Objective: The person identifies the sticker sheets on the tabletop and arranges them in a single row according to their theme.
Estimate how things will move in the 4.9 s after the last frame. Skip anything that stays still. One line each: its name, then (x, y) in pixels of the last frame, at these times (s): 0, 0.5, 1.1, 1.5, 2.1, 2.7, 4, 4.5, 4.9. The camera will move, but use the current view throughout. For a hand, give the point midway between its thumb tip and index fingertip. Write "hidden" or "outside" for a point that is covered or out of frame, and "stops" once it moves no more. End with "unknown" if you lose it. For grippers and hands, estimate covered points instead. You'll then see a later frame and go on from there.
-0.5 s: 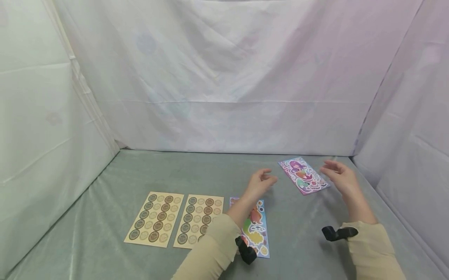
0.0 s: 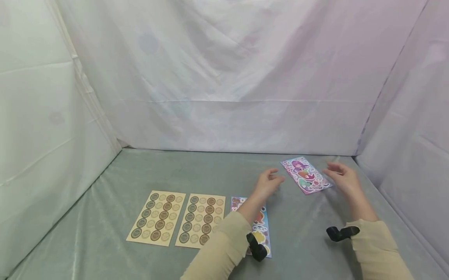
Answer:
left hand: (283, 174) (289, 176) (290, 175) (292, 176) (290, 175) (290, 174) (298, 181) (296, 179) (294, 177)
right hand: (329, 166) (332, 170) (330, 172) (329, 172) (332, 173) (333, 174) (332, 180) (331, 179) (329, 178)

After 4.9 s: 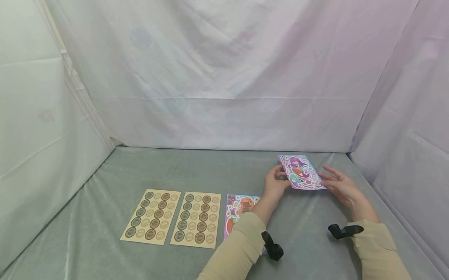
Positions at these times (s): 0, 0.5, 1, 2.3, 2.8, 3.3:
left hand: (289, 175) (288, 173) (288, 173) (286, 170) (283, 167) (282, 167)

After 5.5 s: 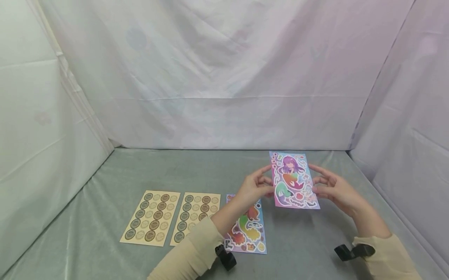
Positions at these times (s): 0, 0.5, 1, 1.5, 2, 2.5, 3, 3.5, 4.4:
purple-haired mermaid sticker sheet: (293, 180) (294, 184) (295, 190) (295, 195) (294, 200) (293, 205) (293, 210) (292, 214) (291, 219)
left hand: (275, 178) (274, 183) (276, 188) (275, 193) (274, 196) (273, 200) (273, 204) (273, 208) (272, 213)
right hand: (313, 177) (314, 181) (316, 187) (316, 192) (315, 197) (315, 201) (314, 204) (312, 206) (310, 209)

